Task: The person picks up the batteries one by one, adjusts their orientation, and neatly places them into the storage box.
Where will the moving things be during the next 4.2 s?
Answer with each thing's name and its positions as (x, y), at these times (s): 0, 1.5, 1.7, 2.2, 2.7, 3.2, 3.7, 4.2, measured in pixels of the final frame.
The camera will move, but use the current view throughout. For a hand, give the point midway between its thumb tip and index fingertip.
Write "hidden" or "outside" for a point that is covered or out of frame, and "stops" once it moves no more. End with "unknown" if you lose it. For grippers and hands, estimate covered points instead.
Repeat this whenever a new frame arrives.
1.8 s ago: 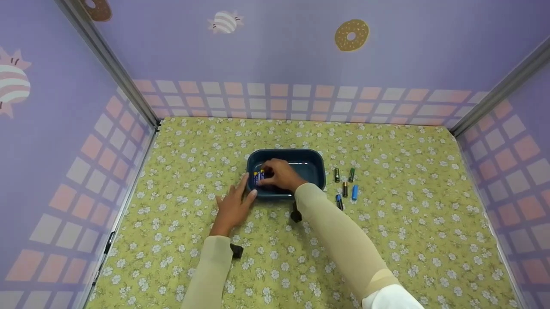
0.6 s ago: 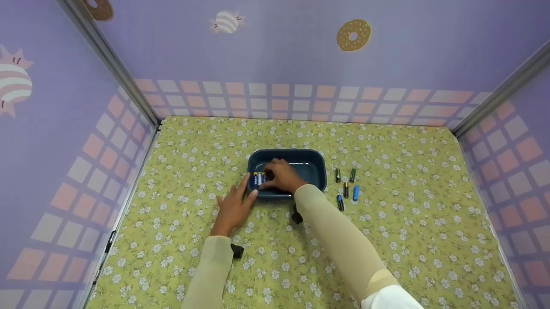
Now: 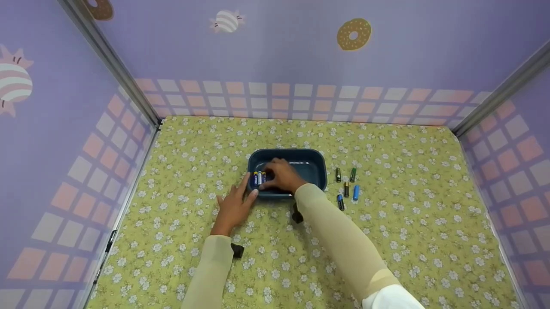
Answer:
right hand: (258, 176) (294, 147) (311, 145) (343, 148) (356, 163) (356, 177) (354, 185) (352, 188)

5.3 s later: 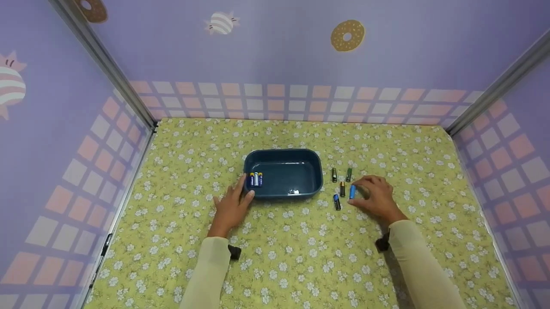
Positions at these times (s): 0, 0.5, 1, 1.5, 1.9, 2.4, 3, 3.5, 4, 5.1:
light blue battery: (352, 192) (352, 192) (351, 188) (345, 179) (335, 175) (321, 168) (310, 161) (298, 159) (286, 159) (266, 171)
right hand: (347, 190) (347, 190) (347, 186) (340, 178) (330, 174) (316, 166) (304, 160) (292, 157) (281, 157) (261, 169)

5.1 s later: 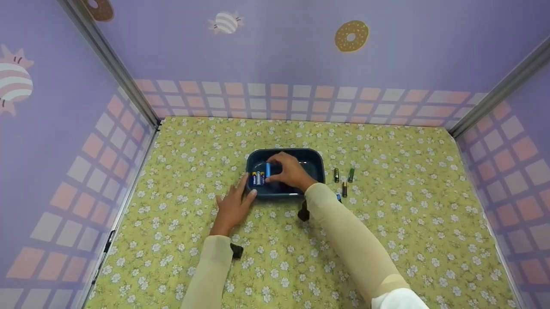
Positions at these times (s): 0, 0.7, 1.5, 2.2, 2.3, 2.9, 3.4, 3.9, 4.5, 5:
right hand: (264, 168) (263, 173) (262, 174) (262, 175) (262, 175) (265, 172) (283, 155) (315, 149) (336, 163) (338, 178)

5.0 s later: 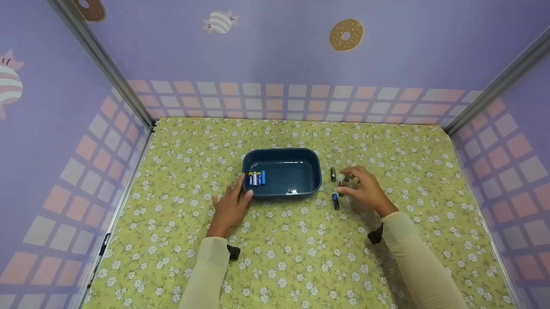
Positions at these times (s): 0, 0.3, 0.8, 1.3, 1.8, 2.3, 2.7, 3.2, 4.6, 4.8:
black and blue battery: (335, 201) (335, 201) (335, 201) (335, 201) (336, 201) (337, 201) (336, 201) (337, 198) (312, 170) (304, 168)
right hand: (335, 177) (333, 186) (331, 194) (330, 198) (331, 200) (331, 199) (331, 199) (332, 197) (307, 168) (300, 166)

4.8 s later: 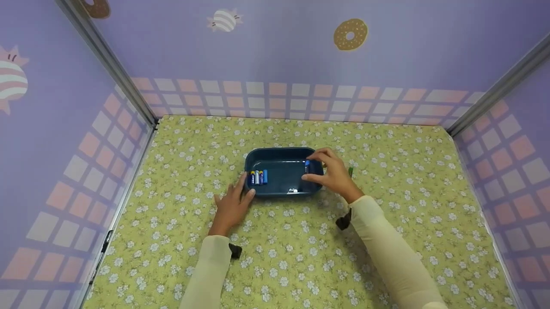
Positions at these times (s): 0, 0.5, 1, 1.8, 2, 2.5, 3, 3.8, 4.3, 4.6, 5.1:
black and blue battery: (307, 167) (294, 163) (282, 163) (272, 169) (271, 170) (270, 173) stops
right hand: (302, 165) (289, 161) (277, 162) (268, 167) (266, 168) (264, 171) (264, 173) (264, 174) (265, 171) (272, 160) (313, 144)

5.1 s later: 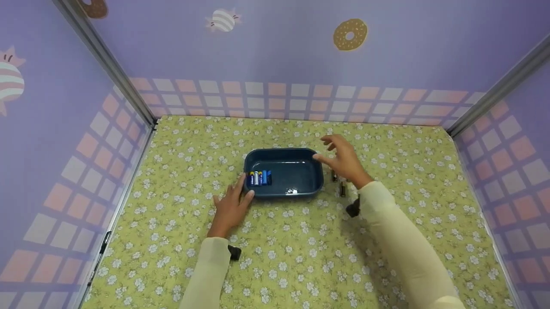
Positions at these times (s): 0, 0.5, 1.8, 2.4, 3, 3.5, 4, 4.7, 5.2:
green battery: (349, 174) (349, 174) (351, 173) (332, 157) (291, 155) (275, 167) (274, 173) stops
right hand: (313, 145) (343, 153) (345, 172) (327, 156) (287, 154) (271, 166) (270, 173) (268, 175) (280, 158)

